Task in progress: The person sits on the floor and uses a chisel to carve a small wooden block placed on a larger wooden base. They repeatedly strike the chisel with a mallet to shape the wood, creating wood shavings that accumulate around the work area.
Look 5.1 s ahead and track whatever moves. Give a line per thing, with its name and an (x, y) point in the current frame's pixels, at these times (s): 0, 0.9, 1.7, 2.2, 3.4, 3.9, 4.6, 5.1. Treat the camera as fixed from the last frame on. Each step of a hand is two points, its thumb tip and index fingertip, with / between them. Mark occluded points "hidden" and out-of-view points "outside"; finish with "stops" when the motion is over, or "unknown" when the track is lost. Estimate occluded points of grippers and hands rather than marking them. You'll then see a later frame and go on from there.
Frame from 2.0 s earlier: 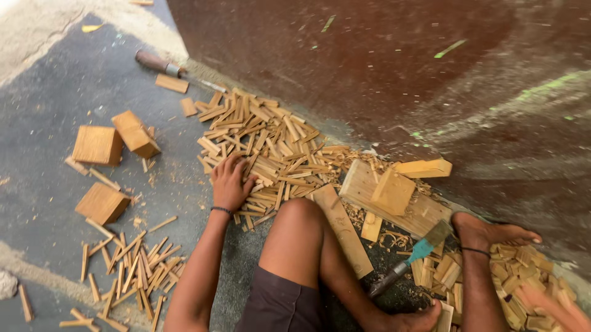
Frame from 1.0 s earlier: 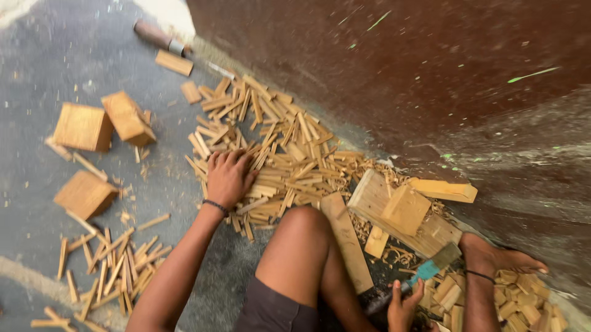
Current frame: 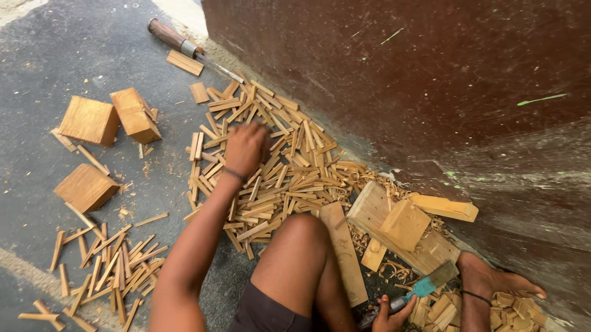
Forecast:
wide chisel with teal blade: (415, 293) (407, 289) (378, 273) (384, 274) (386, 284) (386, 278) (390, 287) (419, 305)
pile of thin wooden sticks: (263, 171) (252, 161) stops
left hand: (274, 137)/(270, 129) (316, 139)/(322, 136) (405, 211)/(421, 213) (392, 236)/(404, 207) (406, 192)/(403, 187) (385, 196)/(392, 167) (394, 233)/(398, 199) (394, 228)/(402, 206)
right hand: (390, 289)/(421, 292) (381, 288)/(414, 286) (374, 283)/(378, 284) (371, 282)/(383, 284) (379, 294)/(377, 293) (378, 288)/(379, 289) (384, 311)/(380, 307) outside/(422, 330)

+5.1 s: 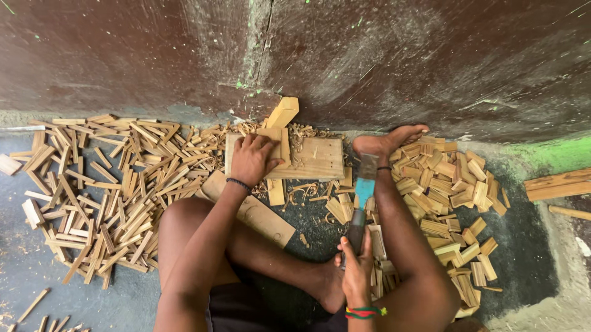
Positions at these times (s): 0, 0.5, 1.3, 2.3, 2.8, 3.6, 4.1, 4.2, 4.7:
wide chisel with teal blade: (361, 207) (326, 214) (303, 227) (296, 220) (292, 187) (340, 217) (319, 218) (317, 218) (305, 227)
left hand: (283, 161)/(277, 139) (279, 162)/(271, 134) (328, 218)/(321, 207) (322, 207)/(305, 201) (320, 167)/(312, 166) (282, 140)/(270, 144) (279, 135)/(259, 133) (281, 144)/(264, 137) (333, 217)/(322, 211)
right hand: (342, 240)/(362, 224) (319, 256)/(337, 232) (314, 260)/(317, 239) (299, 251)/(308, 230) (296, 221)/(304, 203) (336, 251)/(347, 235) (318, 257)/(330, 235) (317, 256)/(328, 234) (314, 256)/(318, 235)

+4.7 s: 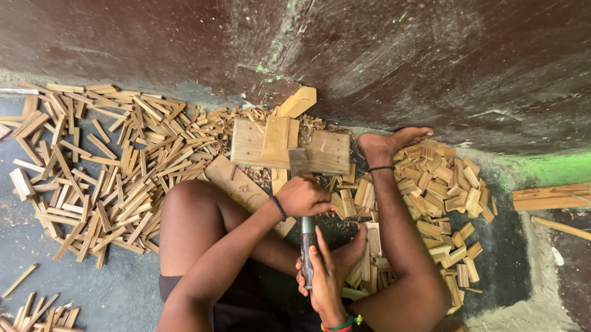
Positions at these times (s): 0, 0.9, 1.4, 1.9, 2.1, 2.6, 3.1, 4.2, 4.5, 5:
wide chisel with teal blade: (306, 219) (304, 220) (304, 218) (300, 216) (299, 214) (295, 209) (295, 179) (300, 201) (300, 196) (296, 177)
left hand: (335, 211)/(324, 204) (331, 209)/(318, 203) (332, 206)/(316, 203) (328, 200)/(312, 197) (326, 200)/(309, 197) (321, 198)/(308, 194) (325, 166)/(319, 163) (327, 184)/(313, 182) (326, 181)/(311, 179) (327, 165)/(307, 164)
right hand: (313, 248)/(317, 228) (312, 250)/(315, 230) (314, 248)/(315, 228) (309, 246)/(311, 227) (305, 246)/(309, 227) (297, 241)/(305, 221) (299, 206)/(304, 189) (304, 229)/(311, 211) (302, 226)/(309, 209) (294, 210)/(303, 193)

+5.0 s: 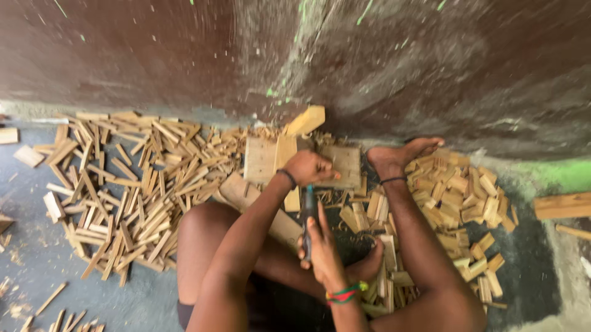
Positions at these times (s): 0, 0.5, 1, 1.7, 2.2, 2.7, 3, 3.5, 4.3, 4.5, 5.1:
wide chisel with teal blade: (309, 192) (318, 192) (338, 223) (335, 219) (333, 220) (332, 220) (332, 220) (332, 219) (331, 224) (341, 225) (316, 238)
left hand: (340, 179)/(320, 179) (325, 182)/(320, 174) (299, 173)/(294, 150) (296, 168)/(286, 148) (294, 170)/(294, 151) (293, 164)/(279, 141) (295, 169)/(295, 149) (292, 165)/(294, 151) (287, 163)/(288, 155) (289, 169)/(290, 146) (347, 234)/(342, 221)
right hand: (309, 224)/(317, 207) (324, 220)/(326, 203) (337, 253)/(343, 239) (333, 253)/(341, 239) (331, 252)/(339, 237) (331, 252)/(340, 237) (329, 253)/(339, 237) (330, 252)/(340, 238) (329, 258)/(339, 242) (339, 259)/(349, 242) (321, 266)/(325, 246)

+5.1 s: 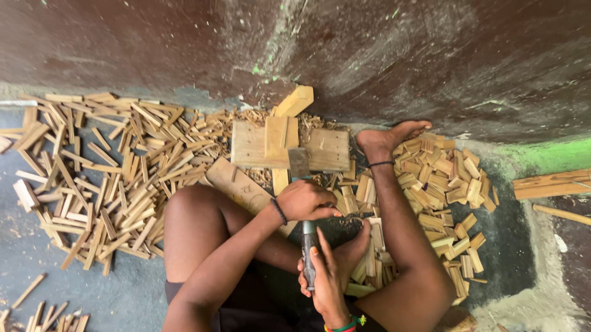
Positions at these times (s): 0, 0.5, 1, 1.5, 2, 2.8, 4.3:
wide chisel with teal blade: (307, 222) (301, 219) (295, 211) (294, 180) (300, 181) (328, 205) (309, 214)
left hand: (338, 217)/(333, 204) (329, 205)/(316, 202) (325, 199)/(310, 196) (322, 170)/(314, 167) (333, 167)/(320, 163) (281, 157)/(277, 131) (329, 201)/(324, 181)
right hand: (312, 250)/(316, 230) (308, 247)/(312, 227) (297, 242)/(305, 222) (294, 205)/(303, 189) (305, 205)/(308, 187) (330, 235)/(337, 221) (318, 249)/(322, 228)

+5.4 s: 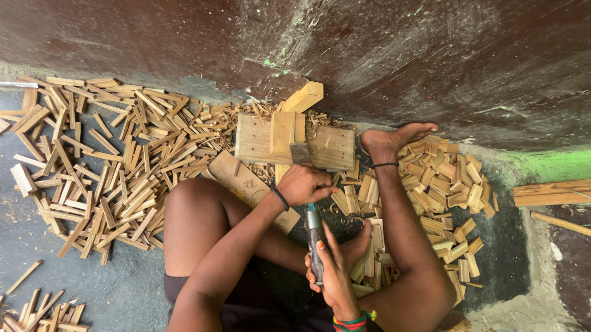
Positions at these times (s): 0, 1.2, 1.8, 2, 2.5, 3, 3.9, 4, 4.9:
wide chisel with teal blade: (311, 210) (299, 199) (295, 176) (294, 172) (341, 192) (323, 203) (303, 208) (302, 207) (297, 195)
left hand: (334, 192)/(323, 188) (323, 181)/(308, 179) (321, 160)/(313, 158) (324, 156)/(317, 151) (282, 145)/(275, 126) (288, 146)/(282, 123) (329, 195)/(314, 189) (328, 193)/(313, 188) (324, 183)/(308, 177)
right hand: (319, 243)/(323, 222) (300, 234)/(307, 212) (295, 207)/(302, 190) (297, 200)/(301, 184) (341, 221)/(345, 207) (325, 238)/(331, 219) (313, 240)/(313, 220) (310, 240)/(312, 220) (296, 228)/(303, 208)

